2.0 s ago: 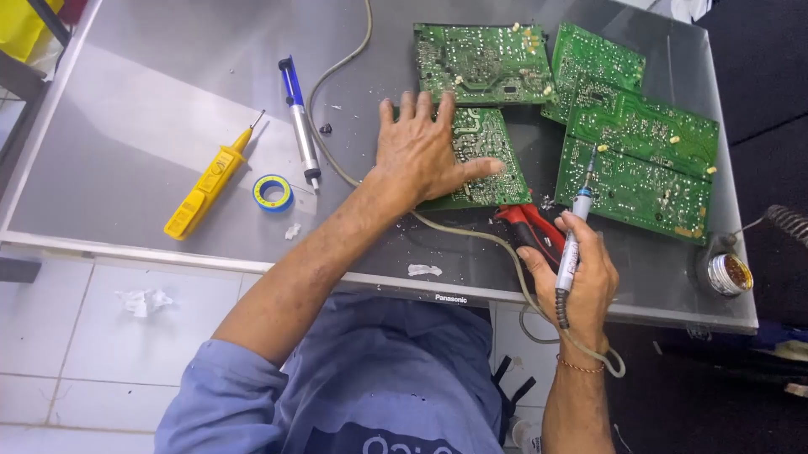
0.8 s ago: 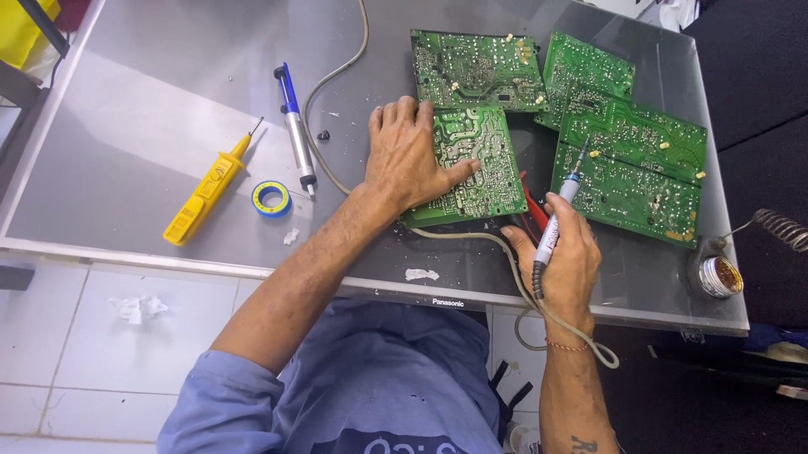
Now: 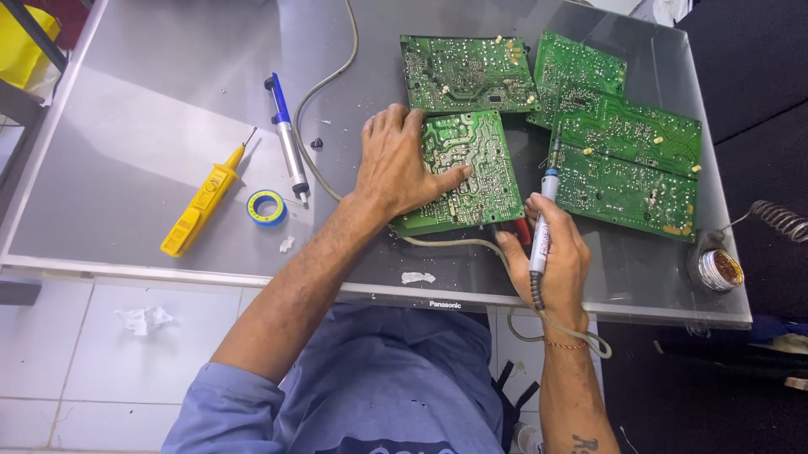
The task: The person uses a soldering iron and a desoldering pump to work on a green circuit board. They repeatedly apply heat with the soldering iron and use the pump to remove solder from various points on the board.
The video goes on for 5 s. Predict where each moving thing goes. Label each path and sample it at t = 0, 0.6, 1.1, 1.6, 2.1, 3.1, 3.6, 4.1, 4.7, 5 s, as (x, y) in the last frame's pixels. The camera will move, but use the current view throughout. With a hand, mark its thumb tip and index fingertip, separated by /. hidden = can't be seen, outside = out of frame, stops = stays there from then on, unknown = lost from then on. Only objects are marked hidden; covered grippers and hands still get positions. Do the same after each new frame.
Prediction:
small green circuit board: (454, 173) (459, 185) stops
grey soldering iron: (545, 212) (569, 226) (616, 226) (625, 209) (644, 191) (633, 195) (609, 219) (585, 244) (578, 243) (578, 243)
left hand: (465, 171)/(425, 121) (476, 185)/(434, 130) (484, 192)/(435, 142) (468, 161)/(434, 119) (481, 201)/(449, 127) (481, 203)/(456, 130) (482, 204)/(453, 131) (473, 205)/(454, 134) stops
right hand: (499, 234)/(533, 195) (544, 226)/(558, 209) (607, 228)/(623, 208) (626, 196)/(618, 200) (637, 180)/(635, 185) (617, 175)/(622, 187) (595, 204)/(588, 198) (569, 225)/(572, 222) stops

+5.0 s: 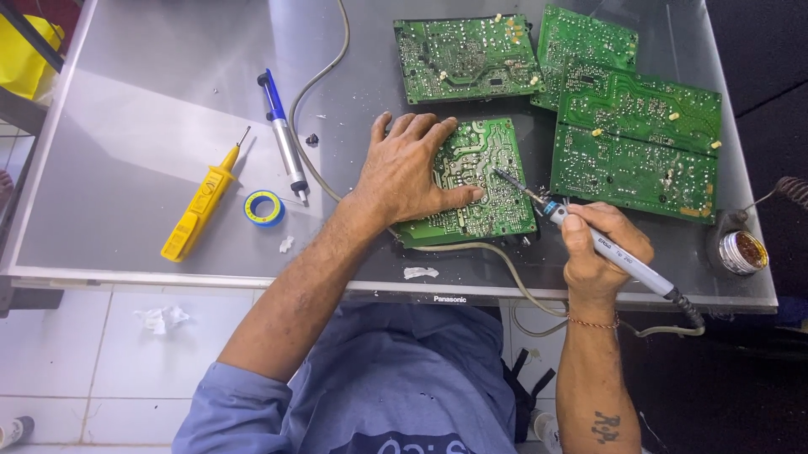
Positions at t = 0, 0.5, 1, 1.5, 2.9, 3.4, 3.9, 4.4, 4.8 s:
blue and silver desoldering pump: (284, 135) (284, 135) (284, 135) (284, 135) (284, 135) (284, 128) (265, 112) (414, 84) (438, 109)
left hand: (476, 197)/(452, 123) (474, 197)/(453, 124) (474, 196)/(452, 124) (474, 197)/(453, 124) (459, 150)/(423, 84) (310, 152)/(267, 115) (273, 135)/(231, 91) (453, 92)/(445, 90) (478, 119)/(467, 127)

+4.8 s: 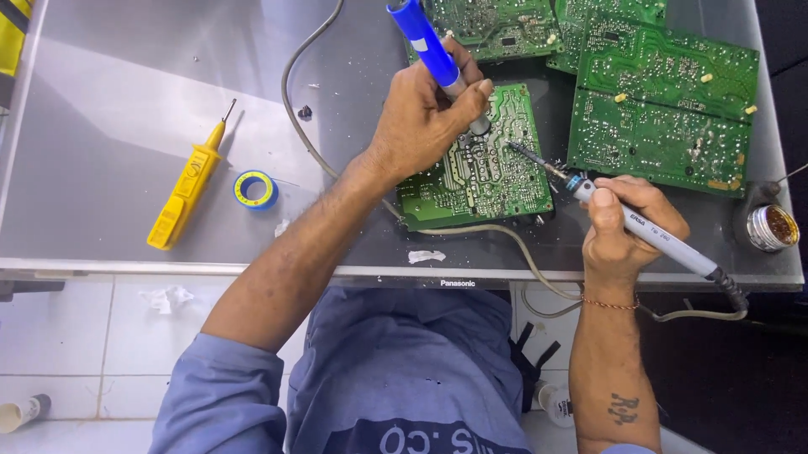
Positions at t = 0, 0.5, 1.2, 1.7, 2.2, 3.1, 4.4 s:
left hand: (490, 83)/(478, 93) (489, 89)/(479, 103) (486, 96)/(472, 126) (489, 97)/(471, 122) (490, 100)/(464, 129) (487, 98)/(466, 127) (488, 102)/(470, 133)
right hand: (601, 192)/(603, 187) (594, 190)/(600, 185) (592, 191)/(598, 182) (596, 190)/(601, 181) (604, 181)/(609, 173) (613, 182)/(610, 176) (595, 193)/(600, 186)

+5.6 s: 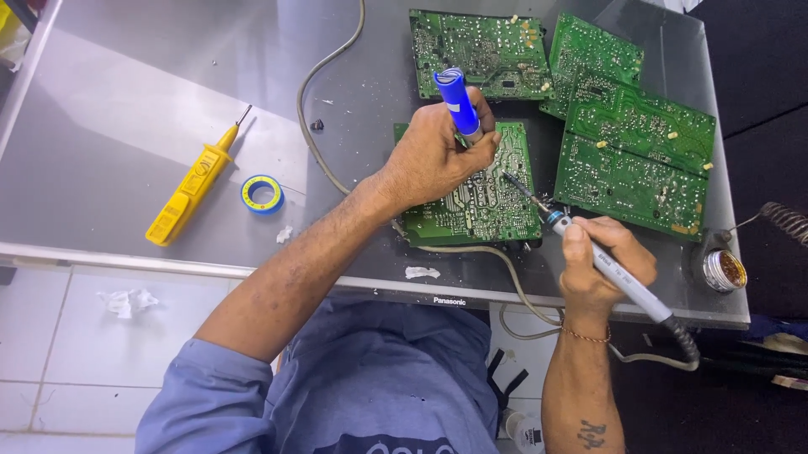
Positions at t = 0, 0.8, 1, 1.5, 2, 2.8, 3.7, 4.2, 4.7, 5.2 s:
grey soldering iron: (585, 247) (603, 233) (609, 227) (608, 227) (609, 228) (590, 230) stops
left hand: (499, 132)/(488, 131) (498, 131)/(489, 129) (492, 134)/(476, 159) (493, 134)/(474, 160) (492, 134)/(473, 159) (493, 128)/(485, 125) stops
right hand: (574, 223)/(579, 226) (591, 213)/(592, 215) (594, 209)/(592, 203) (596, 211)/(595, 204) (596, 211)/(596, 211) (573, 209)/(581, 211) stops

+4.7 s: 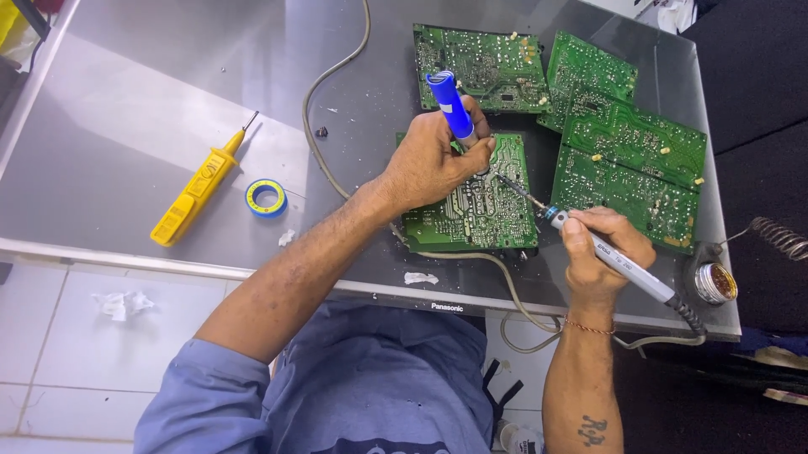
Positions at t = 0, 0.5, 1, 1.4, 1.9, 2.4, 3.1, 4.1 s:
blue and silver desoldering pump: (458, 121) (457, 121) (453, 121) (476, 110) (488, 102) (471, 112) (437, 75) (390, 145)
left hand: (495, 140)/(485, 135) (494, 140)/(486, 136) (495, 134)/(487, 132) (512, 128)/(504, 126) (517, 126)/(507, 132) (514, 131)/(497, 132) (481, 82)/(469, 86) (417, 174)/(397, 151)
right hand: (570, 218)/(578, 220) (572, 220)/(578, 222) (582, 217)/(586, 216) (575, 217)/(579, 216) (580, 220)/(577, 215) (584, 220)/(578, 210) stops

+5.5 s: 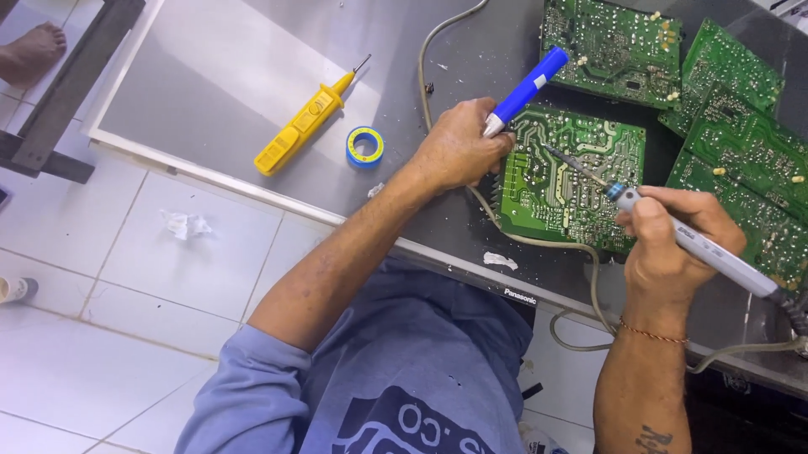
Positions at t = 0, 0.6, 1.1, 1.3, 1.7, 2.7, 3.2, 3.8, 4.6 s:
grey soldering iron: (659, 219) (631, 219) (627, 221) (629, 222) (616, 232) (622, 231) (616, 231) (622, 230) (623, 231)
right hand: (643, 198)/(647, 188) (614, 196)/(617, 189) (610, 201)/(613, 191) (605, 203)/(611, 192) (589, 207)/(597, 209) (596, 207)/(606, 203) (587, 204)/(596, 207) (601, 201)/(607, 203) (595, 206)/(603, 208)

